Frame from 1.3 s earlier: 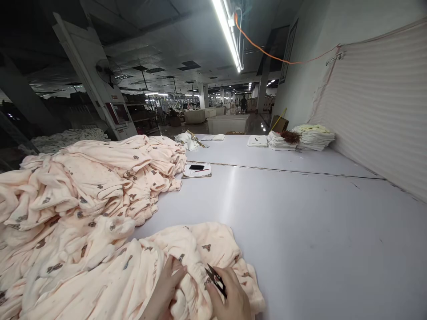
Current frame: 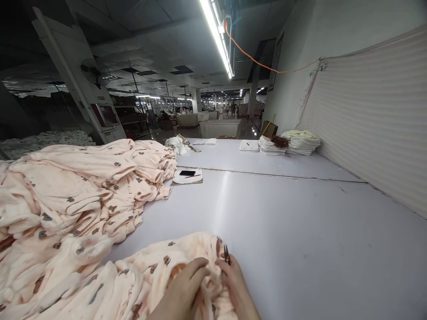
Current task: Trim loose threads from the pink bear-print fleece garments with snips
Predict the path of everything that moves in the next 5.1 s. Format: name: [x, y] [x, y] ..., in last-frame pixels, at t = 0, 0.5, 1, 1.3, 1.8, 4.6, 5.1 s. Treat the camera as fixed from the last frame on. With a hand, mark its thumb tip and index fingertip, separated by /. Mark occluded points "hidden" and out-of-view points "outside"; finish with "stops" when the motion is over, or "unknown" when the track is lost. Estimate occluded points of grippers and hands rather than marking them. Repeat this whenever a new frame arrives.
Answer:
black thread snips: [227, 255] [217, 264] [229, 252] [213, 289] [205, 294] outside [249, 298]
pink bear-print fleece garment: [183, 271] [191, 276] [193, 278] [185, 292] [174, 309] [175, 318] [188, 306]
left hand: [196, 277]/[207, 270] [202, 255]/[199, 256] [202, 266]/[204, 267] [187, 278]/[196, 273] [178, 295]/[191, 284] [159, 317]/[155, 293] unknown
right hand: [217, 252]/[218, 257] [216, 261]/[215, 255] [227, 252]/[225, 252] [208, 287]/[207, 275] [200, 292]/[196, 284] [204, 319]/[199, 314] [236, 297]/[239, 299]

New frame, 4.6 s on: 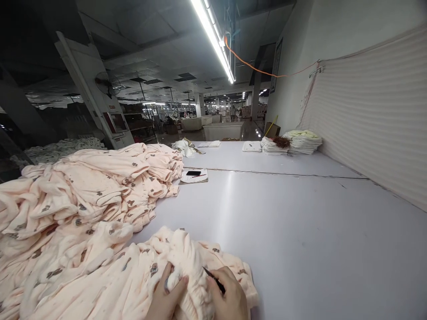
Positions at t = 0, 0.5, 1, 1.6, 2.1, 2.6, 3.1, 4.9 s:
black thread snips: [216, 281] [250, 272] [252, 287] [244, 265] [234, 279] [240, 281] [235, 278] hidden
pink bear-print fleece garment: [190, 277] [199, 276] [199, 276] [200, 274] [198, 276] [197, 277] [197, 277] [191, 285]
right hand: [213, 278]/[208, 276] [239, 269]/[242, 273] [245, 282]/[245, 280] [240, 263]/[238, 262] [231, 278]/[227, 271] [234, 278]/[228, 274] [232, 275]/[229, 271] unknown

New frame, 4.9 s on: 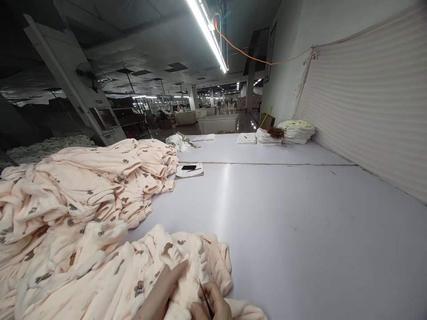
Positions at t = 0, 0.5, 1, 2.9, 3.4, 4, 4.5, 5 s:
black thread snips: hidden [233, 261] [213, 266] [175, 244] [208, 286] [225, 235] [197, 251] [200, 263]
pink bear-print fleece garment: [187, 276] [178, 286] [174, 286] [179, 284] [183, 285] [186, 275] [177, 273] [176, 273]
left hand: [190, 263]/[190, 257] [174, 276]/[174, 258] unknown

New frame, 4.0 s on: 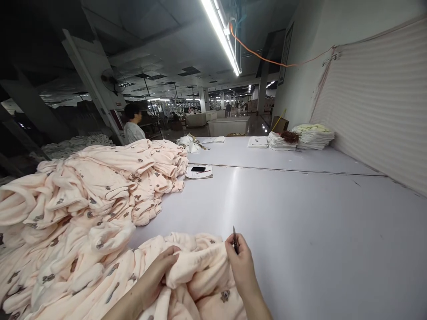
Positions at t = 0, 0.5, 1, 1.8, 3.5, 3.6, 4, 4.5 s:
black thread snips: [236, 241] [206, 254] [209, 267] [211, 285] [218, 294] [220, 292] [212, 279] [223, 274]
pink bear-print fleece garment: [195, 277] [186, 274] [185, 274] [188, 276] [192, 277] [192, 277] [190, 275] [191, 271]
left hand: [182, 249]/[182, 257] [193, 255]/[196, 261] [190, 253]/[192, 260] [188, 262]/[182, 260] [193, 282]/[196, 261] [192, 282]/[197, 263] [191, 286]/[198, 263] [190, 285]/[193, 258]
right hand: [226, 240]/[226, 243] [203, 258]/[199, 250] [204, 266]/[200, 267] [204, 290]/[202, 281] [206, 297]/[208, 281] [210, 294]/[210, 282] [208, 277]/[203, 273] [215, 268]/[212, 267]

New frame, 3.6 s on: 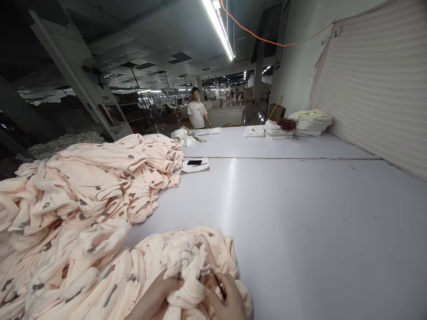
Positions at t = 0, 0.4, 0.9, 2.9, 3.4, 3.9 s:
black thread snips: [220, 287] [211, 276] [222, 270] [236, 244] [228, 244] [224, 234]
pink bear-print fleece garment: [190, 276] [187, 274] [188, 270] [195, 253] [189, 253] [189, 259]
left hand: [189, 283]/[195, 261] [188, 288]/[195, 262] [187, 286]/[190, 257] [212, 263]/[213, 260] [209, 257]/[209, 247] unknown
right hand: [210, 291]/[209, 278] [206, 274]/[202, 270] [214, 264]/[211, 264] [227, 244]/[229, 248] [221, 251]/[218, 243] [223, 239]/[221, 234]

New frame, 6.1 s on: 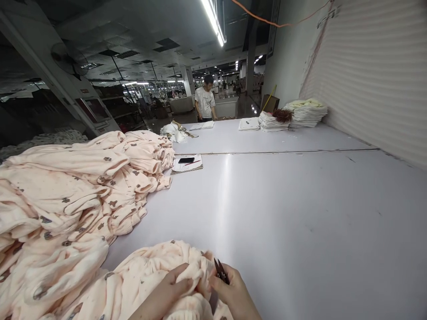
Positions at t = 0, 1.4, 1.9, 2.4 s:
black thread snips: [221, 272] [197, 293] stops
pink bear-print fleece garment: [175, 283] [167, 281] [170, 285] [150, 299]
left hand: [197, 279]/[200, 277] [187, 267]/[188, 280] [192, 287]/[185, 284] [174, 308]/[174, 307]
right hand: [212, 270]/[211, 277] [187, 290]/[187, 288] unknown

